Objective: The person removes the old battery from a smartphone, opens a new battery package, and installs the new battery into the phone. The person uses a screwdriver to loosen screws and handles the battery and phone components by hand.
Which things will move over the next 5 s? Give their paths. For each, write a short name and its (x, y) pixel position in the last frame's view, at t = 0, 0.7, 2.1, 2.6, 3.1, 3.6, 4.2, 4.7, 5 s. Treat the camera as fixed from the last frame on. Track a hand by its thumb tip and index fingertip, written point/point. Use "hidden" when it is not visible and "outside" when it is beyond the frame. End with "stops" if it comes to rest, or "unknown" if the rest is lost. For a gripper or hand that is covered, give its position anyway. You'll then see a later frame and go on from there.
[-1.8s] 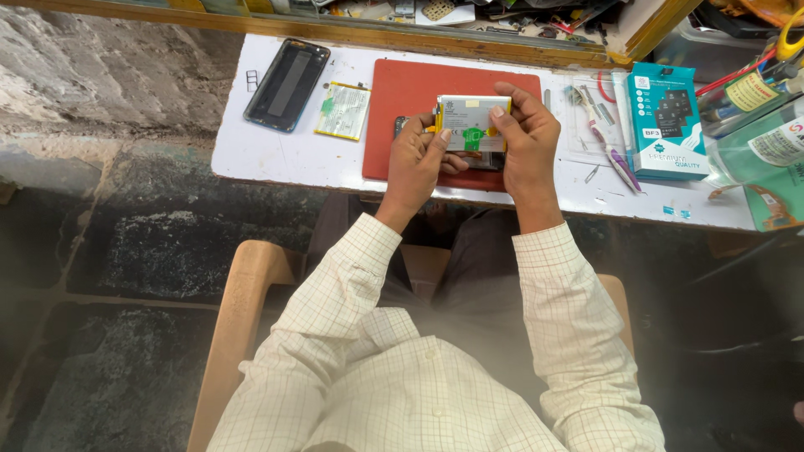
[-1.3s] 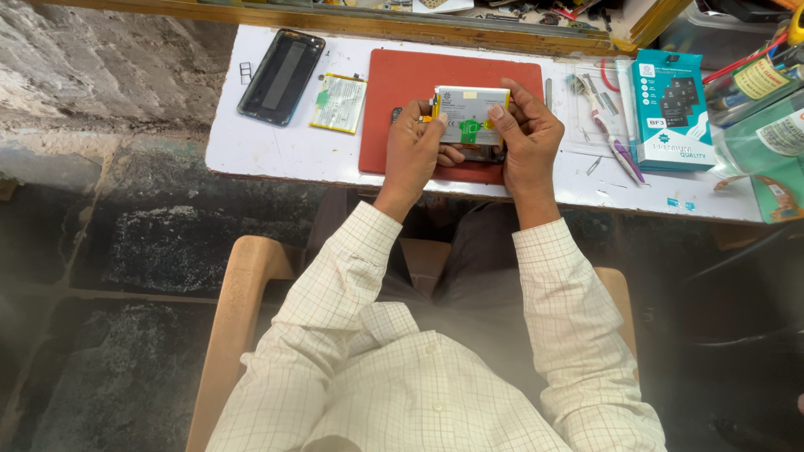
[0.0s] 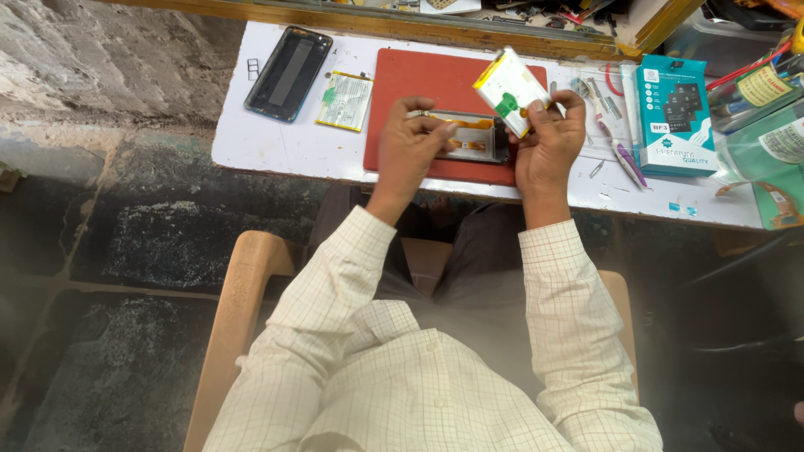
silver battery with yellow edges and green tab: (511, 92) (502, 95) (466, 106) stops
opened black smartphone body: (454, 137) (454, 134) (466, 90) stops
left hand: (453, 125)/(434, 104) (414, 160)/(417, 95) (438, 73)/(450, 57) (451, 88)/(454, 63) (450, 86)/(454, 63) (461, 92)/(455, 64) stops
right hand: (531, 102)/(551, 87) (512, 110)/(532, 77) (480, 117)/(486, 104) (475, 119)/(487, 105) (484, 120)/(492, 101) (482, 117)/(486, 98) (491, 62)/(507, 42) (486, 60)/(509, 35) (485, 59)/(508, 33)

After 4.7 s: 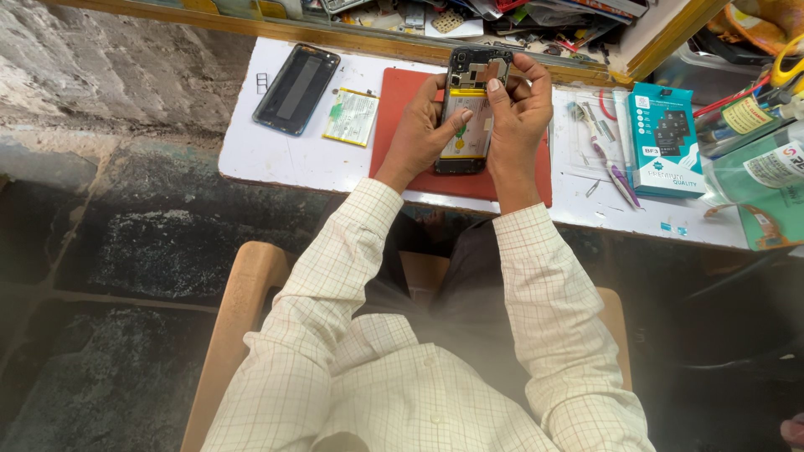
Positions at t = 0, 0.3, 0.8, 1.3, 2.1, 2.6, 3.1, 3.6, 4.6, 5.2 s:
silver battery with yellow edges and green tab: (469, 124) (468, 124) (468, 124) (467, 124) (466, 125) (464, 126) (461, 125) (467, 125) (466, 125) (484, 150)
opened black smartphone body: (471, 110) (471, 110) (470, 110) (469, 110) (470, 111) (470, 112) (466, 110) (470, 111) (468, 112) (474, 145)
left hand: (470, 113)/(461, 86) (470, 112)/(461, 85) (469, 114)/(459, 86) (464, 108)/(460, 87) (461, 111)/(458, 90) (463, 110)/(459, 86) (460, 109)/(455, 87) (462, 109)/(456, 87) (462, 111)/(456, 88) (450, 150)/(435, 98)
right hand: (490, 81)/(513, 58) (490, 81)/(512, 56) (489, 84)/(512, 60) (492, 111)/(504, 98) (485, 111)/(489, 88) (485, 119)/(490, 89) (485, 110)/(486, 85) (496, 86)/(515, 74) (489, 85)/(509, 81) (495, 140)/(485, 115)

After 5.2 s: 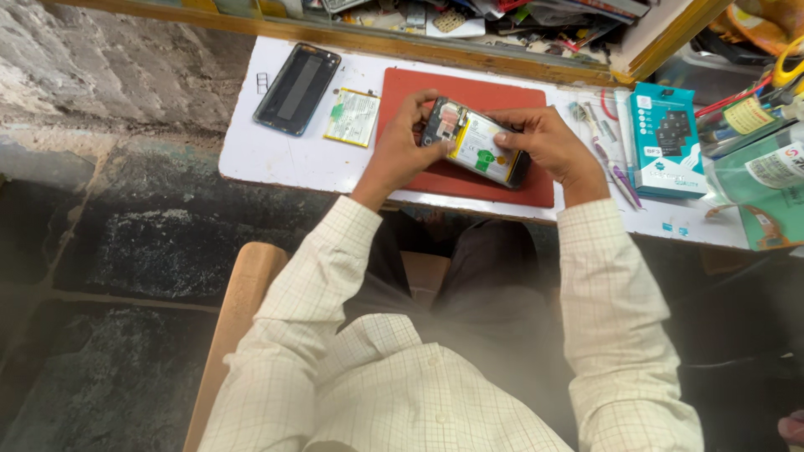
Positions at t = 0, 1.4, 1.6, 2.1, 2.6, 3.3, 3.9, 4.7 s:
silver battery with yellow edges and green tab: (485, 148) (470, 159) (469, 158) (460, 160) (465, 160) (476, 156) stops
opened black smartphone body: (475, 143) (461, 154) (460, 152) (457, 154) (460, 156) (466, 153) stops
left hand: (451, 148)/(436, 97) (442, 177)/(427, 131) (441, 178)/(427, 131) (442, 178)/(429, 130) (442, 176)/(437, 130) (446, 175)/(447, 135) (444, 178)/(442, 133) (444, 180)/(430, 118)
right hand: (496, 138)/(486, 113) (471, 144)/(454, 138) (469, 144)/(453, 138) (466, 148)/(451, 143) (467, 148)/(456, 136) (477, 151)/(474, 139) (471, 159)/(474, 135) (474, 165)/(475, 128)

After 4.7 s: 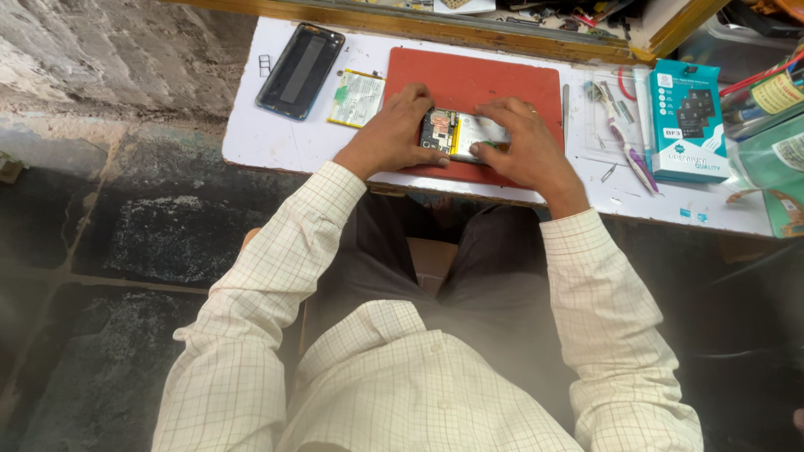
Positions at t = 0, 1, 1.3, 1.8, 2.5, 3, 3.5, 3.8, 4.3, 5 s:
silver battery with yellow edges and green tab: (480, 138) (500, 115) (498, 114) (487, 119) (488, 120) (488, 123) (488, 115) (474, 99) stops
opened black smartphone body: (469, 137) (486, 104) (484, 103) (480, 107) (481, 107) (481, 107) (480, 103) (468, 85) (475, 85) (478, 86)
left hand: (445, 166)/(432, 101) (474, 107)/(462, 79) (474, 108)/(464, 73) (473, 111)/(463, 67) (472, 110)/(462, 70) (472, 112)/(464, 70) (471, 106)/(449, 68) (465, 80)/(450, 52) (476, 78)/(466, 38) (482, 83)/(469, 43)
right hand: (477, 149)/(477, 111) (487, 96)/(493, 87) (482, 94)/(488, 86) (493, 73)/(492, 79) (484, 92)/(486, 80) (492, 92)/(479, 80) (495, 101)/(501, 70) (487, 114)/(493, 93) (487, 111)/(494, 99) (500, 53)/(498, 56)

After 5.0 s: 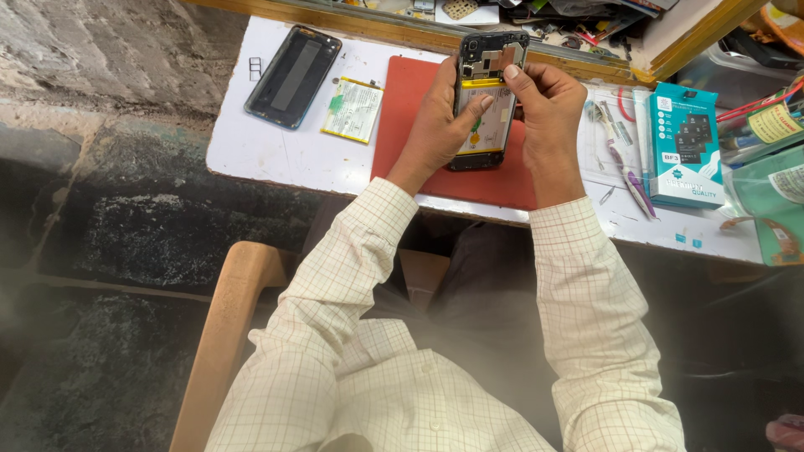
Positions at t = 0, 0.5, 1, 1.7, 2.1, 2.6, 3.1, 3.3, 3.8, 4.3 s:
left hand: (491, 99)/(479, 56) (491, 98)/(481, 59) (492, 97)/(479, 63) (491, 98)/(479, 56) (488, 85)/(477, 62) (490, 84)/(480, 61) (492, 81)/(484, 66) (495, 84)/(488, 76) (496, 84)/(490, 74) (505, 80)/(488, 62)
right hand: (512, 69)/(509, 72) (509, 69)/(508, 72) (510, 77)/(509, 72) (511, 74)/(510, 69) (503, 78)/(504, 77) (505, 77)/(502, 77) (485, 127)/(487, 112) stops

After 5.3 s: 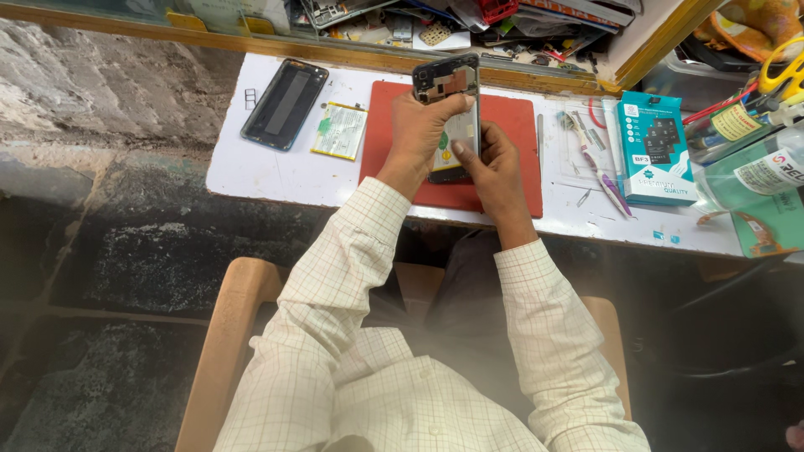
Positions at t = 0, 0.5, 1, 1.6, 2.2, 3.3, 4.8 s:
opened black smartphone body: (450, 119) (445, 135) (459, 161) (444, 163) (448, 164) (437, 160) (439, 161)
left hand: (467, 100)/(460, 92) (426, 162)/(404, 87) (425, 168)/(434, 152) (428, 172)/(425, 157) stops
right hand: (456, 144)/(458, 126) (479, 146)/(464, 129) (481, 147)/(477, 133) (465, 174)/(463, 156) (463, 173)/(464, 158) (458, 159)/(455, 150) (459, 159)/(455, 152)

